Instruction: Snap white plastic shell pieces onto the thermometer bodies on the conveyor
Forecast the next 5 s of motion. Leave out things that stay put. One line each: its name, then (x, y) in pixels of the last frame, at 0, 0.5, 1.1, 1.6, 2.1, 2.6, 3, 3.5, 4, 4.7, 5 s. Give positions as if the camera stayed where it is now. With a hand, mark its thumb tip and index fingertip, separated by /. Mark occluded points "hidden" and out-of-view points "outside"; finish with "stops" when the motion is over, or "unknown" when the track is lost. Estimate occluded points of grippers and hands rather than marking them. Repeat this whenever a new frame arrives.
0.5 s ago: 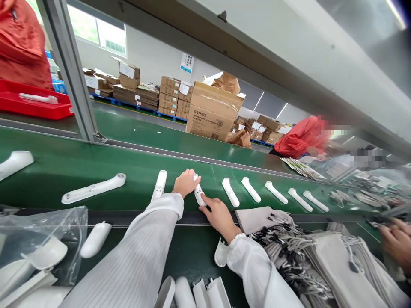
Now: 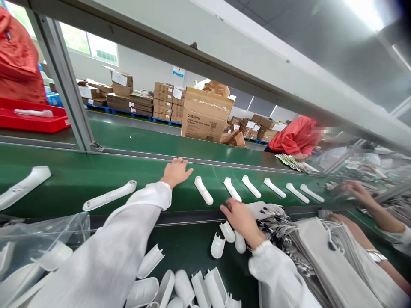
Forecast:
white thermometer body: (162, 188) (173, 192) (184, 192) (196, 188) (220, 195) stops
white thermometer body: (110, 196) (110, 196) (110, 196) (110, 196) (168, 193) (166, 191) (176, 190) (185, 190) stops
white thermometer body: (24, 187) (24, 187) (24, 187) (24, 187) (24, 187) (24, 187) (24, 187) (137, 187) (137, 192) (156, 192) (156, 189)
white thermometer body: hidden outside outside outside outside outside outside outside outside outside (43, 187)
white plastic shell piece: (227, 231) (200, 198) (195, 199) (200, 196) hidden hidden hidden hidden hidden hidden hidden
white plastic shell piece: (218, 246) (218, 246) (218, 246) (218, 246) (209, 237) (173, 197) (180, 197) hidden hidden hidden hidden
white plastic shell piece: hidden hidden hidden hidden hidden hidden hidden (231, 231) (202, 219) (164, 199) hidden
left hand: (192, 168)/(187, 163) (181, 178)/(179, 177) (191, 178)/(189, 179) (201, 179)/(197, 179) (185, 190)/(182, 186) (170, 174)/(165, 176) (178, 175)/(174, 177) (158, 164)/(143, 163) (154, 177)/(149, 180) (163, 177)/(160, 180) (149, 167)/(144, 164)
right hand: (220, 205)/(223, 201) (204, 195)/(198, 191) (196, 204)/(193, 194) (199, 202)/(196, 194) (216, 238)/(210, 236) (177, 198)/(173, 190) (180, 202)/(176, 195) (236, 240)/(237, 233) (201, 220)/(199, 212) (164, 204)/(163, 196) (146, 246)/(138, 249)

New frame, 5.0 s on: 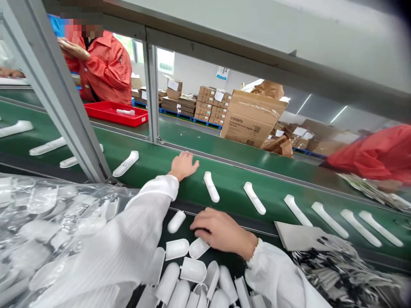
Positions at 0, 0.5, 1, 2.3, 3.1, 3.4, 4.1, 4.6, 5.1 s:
white thermometer body: (165, 167) (175, 179) (188, 181) (331, 213) stops
white thermometer body: (126, 163) (126, 163) (126, 163) (177, 179) (234, 203) stops
white thermometer body: (72, 161) (72, 161) (72, 161) (72, 161) (141, 170) (155, 178) (177, 181) (185, 191) (203, 213)
white plastic shell piece: (199, 247) (199, 194) (192, 193) hidden hidden hidden hidden hidden hidden
white plastic shell piece: (176, 222) (176, 222) (176, 222) (182, 187) hidden hidden hidden hidden hidden
clear plastic bag of white shells: (48, 231) (48, 231) (48, 231) (48, 231) (48, 231) (48, 231) (48, 231) (48, 231) outside
left hand: (198, 162)/(193, 158) (186, 170)/(186, 168) (194, 171)/(192, 170) (181, 169)/(177, 168) (156, 163)/(145, 155) (165, 169)/(159, 165) (182, 169)/(177, 171) (194, 173)/(187, 172) (144, 278)/(141, 271)
right hand: (197, 229)/(190, 230) (205, 190)/(194, 186) (192, 197)/(189, 191) (182, 188)/(185, 185) (176, 234)/(182, 231) (179, 215)/(181, 216) (184, 192)/(181, 184) (191, 193)/(187, 188) (127, 231)/(115, 230)

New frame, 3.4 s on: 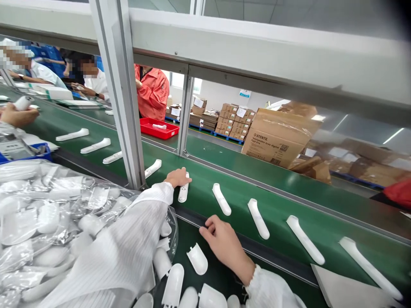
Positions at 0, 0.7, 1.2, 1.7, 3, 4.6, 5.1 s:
white thermometer body: (184, 188) (204, 195) (252, 209) (363, 243) stops
white plastic shell piece: hidden hidden hidden hidden hidden (309, 258) (293, 256)
clear plastic bag of white shells: (58, 222) (58, 222) (58, 222) (4, 296) outside (174, 221) (174, 221)
left hand: (191, 179)/(185, 175) (205, 182)/(200, 182) (219, 188)/(211, 185) (173, 291)/(168, 282) (84, 303)/(56, 287) unknown
right hand: (203, 230)/(205, 231) (208, 207)/(204, 197) (215, 209)/(211, 203) (156, 236)/(147, 232) (84, 246)/(87, 232) (305, 262)/(293, 249) (288, 254)/(280, 241)

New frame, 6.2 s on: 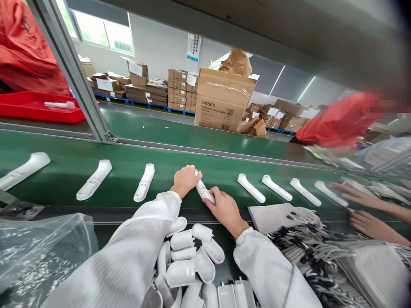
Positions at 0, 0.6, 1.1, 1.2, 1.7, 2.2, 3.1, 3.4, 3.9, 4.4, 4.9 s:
white thermometer body: (144, 182) (144, 182) (159, 194) (159, 196) (164, 198) (168, 199) (214, 221) stops
white thermometer body: (94, 180) (94, 180) (94, 180) (94, 180) (94, 180) (94, 180) (150, 196) (152, 202) (179, 203) (274, 218) (274, 218)
white thermometer body: (24, 171) (24, 171) (24, 171) (24, 171) (24, 171) (24, 171) (24, 171) (24, 171) (24, 171) (134, 193) (142, 193)
white plastic shell piece: hidden hidden (203, 235) (202, 231) (203, 201) (192, 202) hidden hidden hidden hidden hidden
white plastic shell piece: hidden hidden (176, 228) (176, 228) (176, 228) (176, 228) (185, 194) (183, 204) (193, 200) hidden hidden
white plastic shell piece: hidden hidden hidden hidden hidden (211, 249) (211, 249) (211, 249) (211, 249) (210, 231) (158, 193)
left hand: (199, 172)/(193, 173) (194, 162)/(189, 162) (177, 169)/(175, 170) (181, 169)/(177, 170) (184, 176)/(180, 173) (186, 175)/(181, 174) (178, 174)/(175, 173) (185, 174)/(181, 173) (193, 172)/(187, 169) (157, 168)/(155, 170) (157, 167)/(155, 169)
right hand: (206, 199)/(210, 196) (207, 197)/(203, 191) (213, 224)/(191, 231) (221, 231)/(195, 243) (202, 206)/(201, 198) (193, 205)/(190, 193) (190, 191)/(184, 186) (184, 211)/(179, 201) (198, 201)/(195, 192) (213, 225)/(206, 227) (163, 198)/(154, 189)

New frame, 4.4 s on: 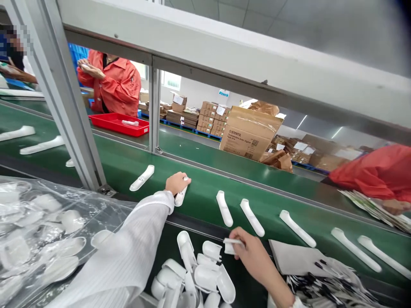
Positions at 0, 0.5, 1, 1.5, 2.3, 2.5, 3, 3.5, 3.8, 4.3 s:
white thermometer body: (181, 193) (186, 194) (198, 199) (291, 226) stops
white thermometer body: (142, 178) (142, 178) (142, 178) (170, 187) (192, 196) (195, 197) (263, 218) stops
white plastic shell piece: (232, 246) (191, 200) (201, 206) hidden hidden hidden hidden hidden hidden hidden
white plastic shell piece: (212, 250) (212, 250) (212, 250) (210, 250) (192, 204) (197, 202) hidden hidden hidden hidden
white plastic shell piece: hidden hidden hidden hidden hidden hidden (185, 232) (186, 222) (191, 228) (191, 226)
left hand: (189, 179)/(186, 181) (189, 179)/(187, 180) (196, 182)/(193, 183) (176, 174)/(169, 171) (189, 181)/(185, 183) (197, 182)/(189, 182) unknown
right hand: (234, 243)/(227, 243) (192, 205)/(186, 196) (201, 209)/(196, 201) (209, 251)/(203, 253) (193, 209)/(186, 203) (197, 208)/(192, 201) (188, 222)/(179, 223) (190, 220)/(180, 220) (189, 226)/(180, 228) (192, 222)/(187, 223)

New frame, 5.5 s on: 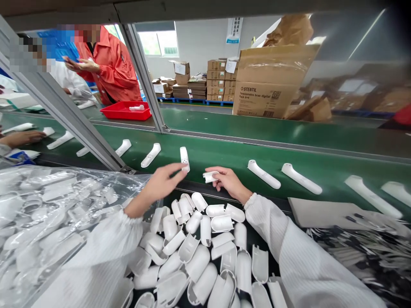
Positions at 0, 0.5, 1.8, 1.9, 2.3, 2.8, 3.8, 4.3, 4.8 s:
white thermometer body: (184, 158) (192, 163) (199, 163) stops
white thermometer body: (151, 155) (151, 155) hidden hidden (181, 168) (182, 169) (175, 170) stops
white thermometer body: (123, 148) (123, 148) (123, 148) (123, 148) (123, 148) (123, 148) (145, 167) (139, 169) (154, 169)
white plastic shell piece: hidden hidden (207, 201) (209, 198) (205, 167) (207, 176) hidden hidden hidden
white plastic shell piece: hidden hidden hidden hidden hidden hidden (204, 195) (194, 175) (202, 173)
left hand: (187, 171)/(189, 166) (193, 152)/(191, 148) (189, 151)/(188, 146) (187, 154)/(189, 150) (191, 153)/(189, 153) (200, 155)/(196, 156) (181, 153)/(181, 152) (188, 153)/(186, 154) (197, 153)/(194, 156)
right hand: (212, 178)/(205, 172) (214, 174)/(210, 165) (209, 195)/(203, 196) (212, 190)/(206, 191) (207, 172)/(203, 164) (210, 179)/(203, 173) (207, 188)/(199, 188) (196, 180)/(190, 173) (207, 177)/(199, 170)

